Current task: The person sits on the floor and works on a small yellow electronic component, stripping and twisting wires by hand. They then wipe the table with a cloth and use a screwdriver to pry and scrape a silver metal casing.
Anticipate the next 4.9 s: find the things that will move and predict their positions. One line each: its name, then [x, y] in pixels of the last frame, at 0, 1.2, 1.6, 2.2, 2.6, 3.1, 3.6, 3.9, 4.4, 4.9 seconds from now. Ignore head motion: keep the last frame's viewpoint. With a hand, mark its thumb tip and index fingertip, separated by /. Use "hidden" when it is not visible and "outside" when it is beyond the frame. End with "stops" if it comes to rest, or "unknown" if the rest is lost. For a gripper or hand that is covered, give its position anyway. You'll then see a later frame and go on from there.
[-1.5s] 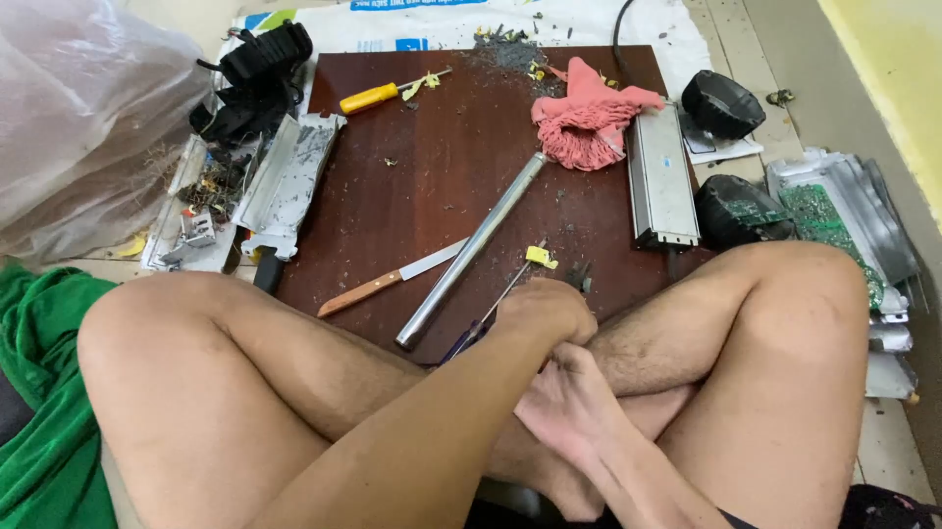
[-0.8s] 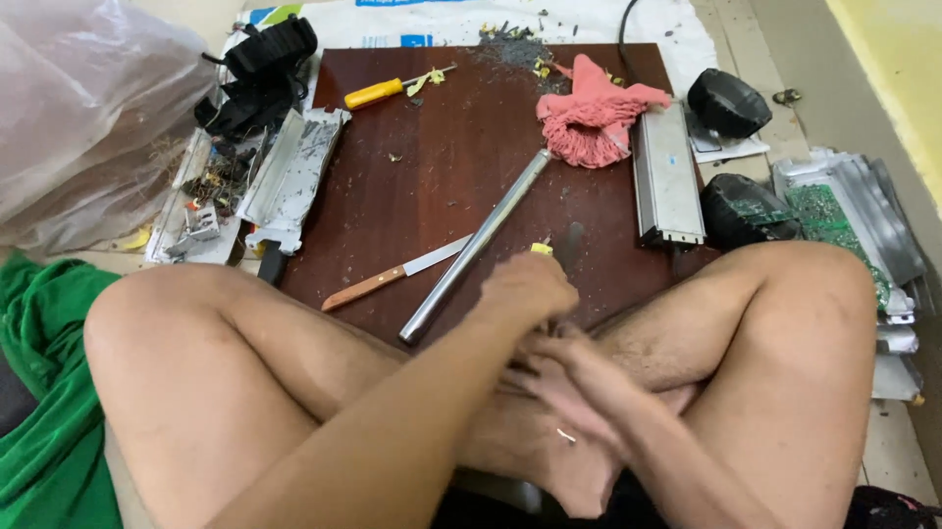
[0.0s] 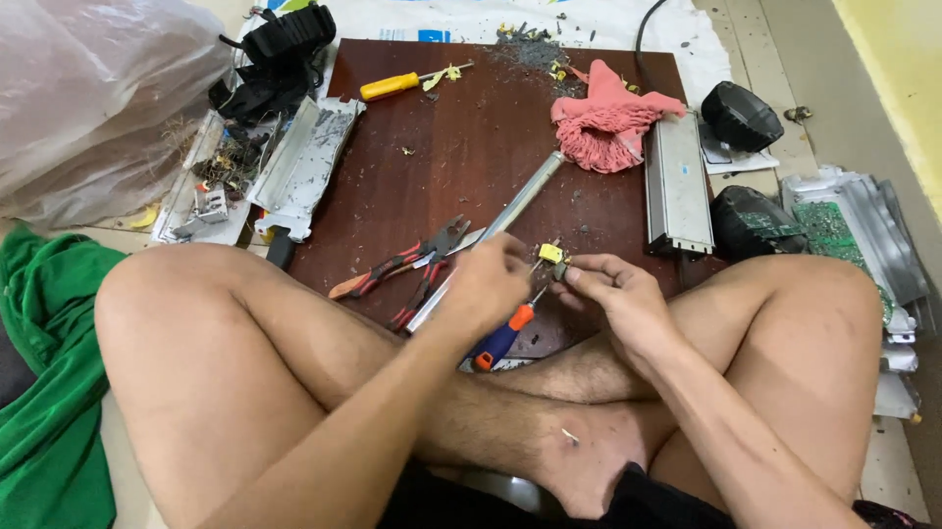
strip of yellow tape: hidden [559, 287] [564, 285] [571, 282] [581, 273] [595, 269] [574, 279] [576, 280] [580, 281] [622, 262]
left hand: [514, 268]/[510, 253] [546, 295]/[555, 278] [551, 304]/[555, 282] [565, 299]/[552, 278] [563, 284]/[560, 269] [559, 274]/[558, 263] [557, 298]/[562, 289] [551, 285]/[557, 283] [555, 300]/[557, 271] [537, 273]/[529, 263]
right hand: [567, 273]/[569, 260] [557, 281]/[559, 271] [567, 279]/[563, 281] [580, 274]/[572, 275] [597, 270]/[589, 270] [616, 264]/[610, 267] [583, 277]/[579, 276] [580, 275]/[574, 276] [601, 271]/[592, 275] [638, 260]/[628, 263]

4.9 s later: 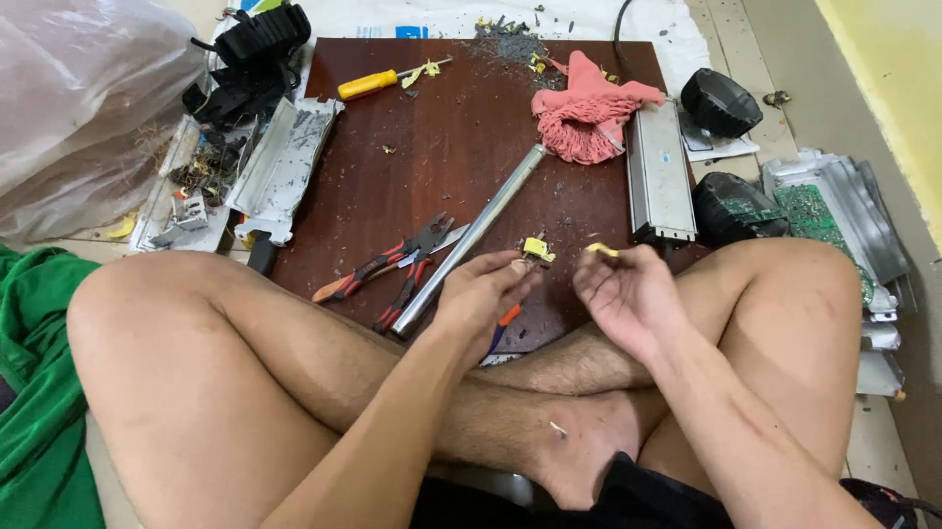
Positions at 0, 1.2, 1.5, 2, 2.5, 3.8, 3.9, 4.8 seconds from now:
small round ferrite coil: [527, 266] [553, 269] [549, 270] [551, 274] [547, 280] [558, 271] stops
strip of yellow tape: [602, 250] [575, 238] stops
left hand: [521, 265]/[513, 255] [504, 274]/[508, 287] [509, 279]/[510, 290] [319, 195]/[329, 201] [525, 267]/[520, 252] [541, 269]/[538, 276] [544, 274]/[541, 279] [545, 270]/[544, 271]
right hand: [621, 249]/[612, 252] [566, 273]/[549, 253] [563, 272]/[549, 255] [564, 279]/[557, 266] [556, 287]/[552, 265] [567, 256]/[561, 259] [560, 263]/[558, 271] [569, 265]/[555, 251]

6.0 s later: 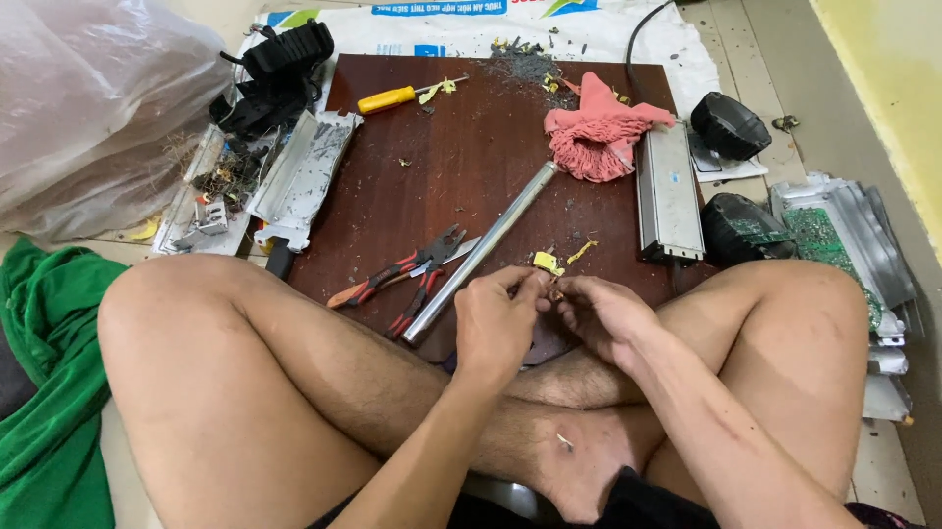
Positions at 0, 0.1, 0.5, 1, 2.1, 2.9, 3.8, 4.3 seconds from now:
small round ferrite coil: [556, 289] [559, 289] [572, 275] [580, 269] [544, 309] [556, 293] [553, 290] [546, 293]
thin copper wire strand: hidden hidden [559, 295] [536, 280] [504, 247] [482, 250] [532, 281] [517, 274]
left hand: [537, 282]/[544, 282] [540, 287]/[547, 289] [542, 311]/[551, 310] [503, 286]/[507, 286] [466, 210]/[471, 214] [424, 216]/[435, 224] [532, 292]/[529, 299] [518, 273]/[522, 273]
right hand: [565, 291]/[559, 285] [570, 288]/[567, 283] [581, 275]/[581, 278] [590, 261]/[585, 265] [552, 291]/[556, 304] [566, 280]/[552, 280] [563, 282]/[558, 280] [553, 285]/[538, 280]

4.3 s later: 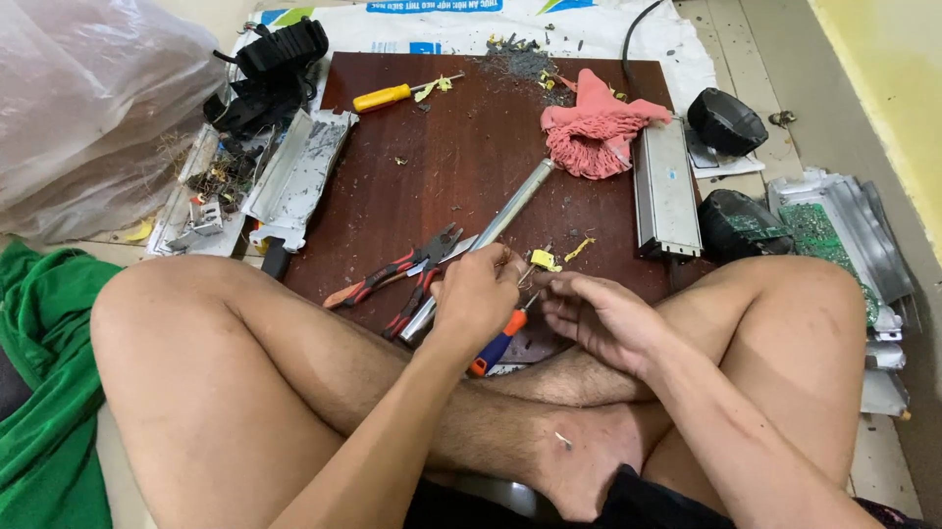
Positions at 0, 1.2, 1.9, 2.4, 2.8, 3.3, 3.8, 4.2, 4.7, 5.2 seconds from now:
small round ferrite coil: [545, 291] [549, 284] [588, 276] [571, 278] [567, 284] [565, 247] [599, 241] [599, 246] [613, 252] [592, 234]
thin copper wire strand: [515, 272] [481, 241] [417, 225] [353, 212] [215, 184] [222, 180] stops
dark blue handled screwdriver: [477, 335] [477, 335] [477, 335] [477, 335] [477, 335] [477, 335] [477, 335] [477, 335] [486, 320] [494, 308]
left hand: [516, 271]/[520, 271] [467, 235]/[473, 238] [384, 219]/[396, 222] [363, 211]/[366, 215] [202, 181]/[216, 193] [505, 260]/[549, 277] [586, 274]/[575, 270] [609, 263]/[600, 267] [564, 260]/[563, 266] [509, 297]/[516, 296]
right hand: [552, 282]/[536, 278] [556, 285]/[555, 283] [591, 259]/[583, 262] [581, 261]/[575, 272] [580, 269]/[572, 281] [589, 216]/[543, 235] [630, 221]/[587, 243] [618, 225]/[566, 242] [625, 230]/[610, 242] [585, 239]/[594, 219]

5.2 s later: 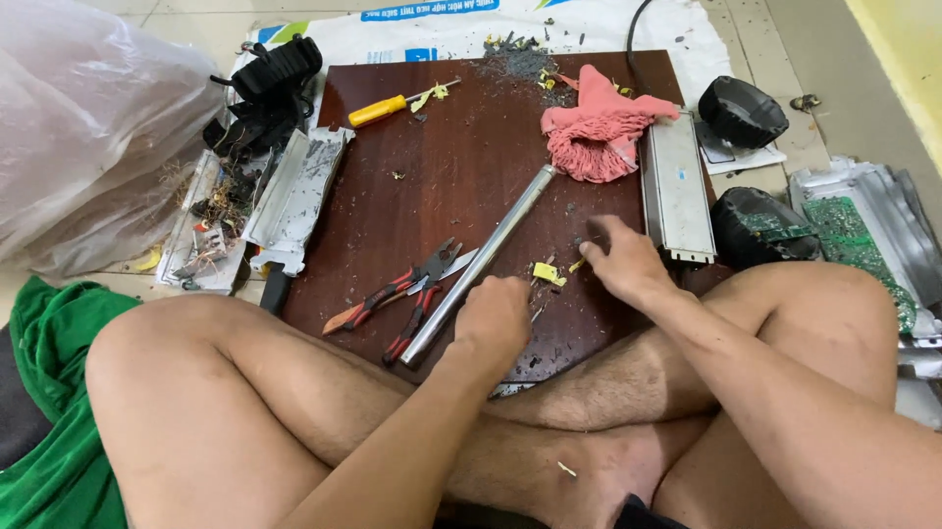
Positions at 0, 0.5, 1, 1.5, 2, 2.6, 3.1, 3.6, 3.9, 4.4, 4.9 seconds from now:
small round ferrite coil: [596, 240] [602, 252] [609, 269] [600, 299] [585, 311] [577, 309] [567, 302] [574, 314] [577, 314] [568, 305] [561, 313]
strip of yellow tape: [577, 264] [596, 274] [602, 294] [594, 324] [597, 343] [529, 309] stops
dark blue handled screwdriver: [493, 326] [490, 316] hidden hidden hidden [470, 372] stops
left hand: [510, 312]/[517, 310] [507, 326]/[499, 308] [519, 279]/[522, 276] [574, 309]/[584, 295] [552, 312]/[558, 303] [233, 187]/[205, 200] [578, 320]/[561, 302] [576, 337]/[567, 313] [576, 330]/[566, 312] [566, 322]/[563, 297] [580, 327]/[555, 309]
right hand: [588, 246]/[597, 224] [607, 254]/[619, 251] [612, 264]/[604, 245] [598, 291]/[585, 275] [579, 306]/[574, 291] [579, 317]/[570, 289] [576, 303]/[576, 285] [575, 299]/[570, 300] [575, 298]/[572, 306] [586, 297]/[577, 289] [575, 299]/[573, 293]

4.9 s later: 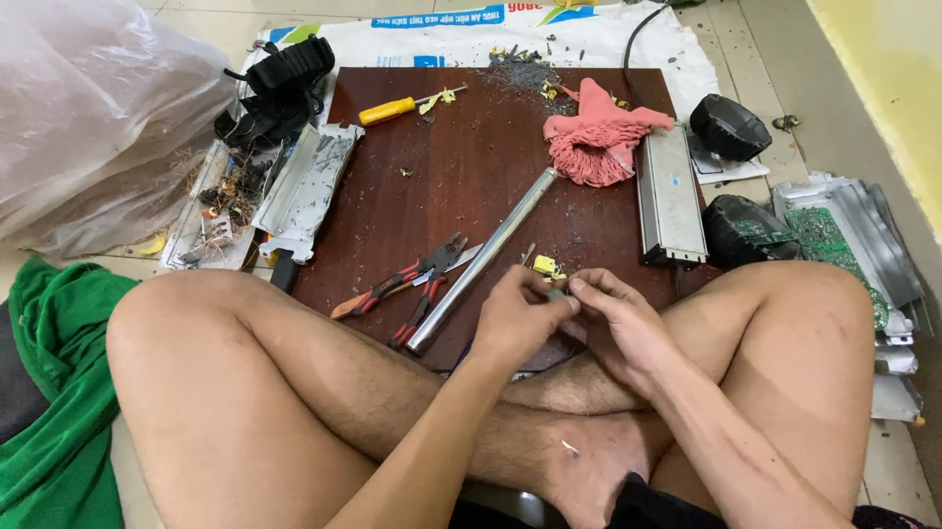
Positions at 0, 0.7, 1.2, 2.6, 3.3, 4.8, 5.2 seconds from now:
small round ferrite coil: [558, 295] [571, 289] [609, 292] [589, 289] [614, 262] [581, 252] [548, 290]
thin copper wire strand: hidden [555, 296] [563, 314] [549, 297] [544, 272] hidden [541, 297]
left hand: [576, 308]/[552, 293] [539, 287]/[526, 296] [542, 311]/[539, 316] [514, 304]/[521, 305] [474, 280]/[472, 285] [485, 290]/[486, 296] [536, 310]/[529, 290]
right hand: [572, 281]/[570, 277] [592, 272]/[593, 273] [617, 258]/[620, 260] [573, 266]/[570, 277] [622, 247]/[616, 256] [590, 248]/[592, 251] [561, 279]/[552, 285]

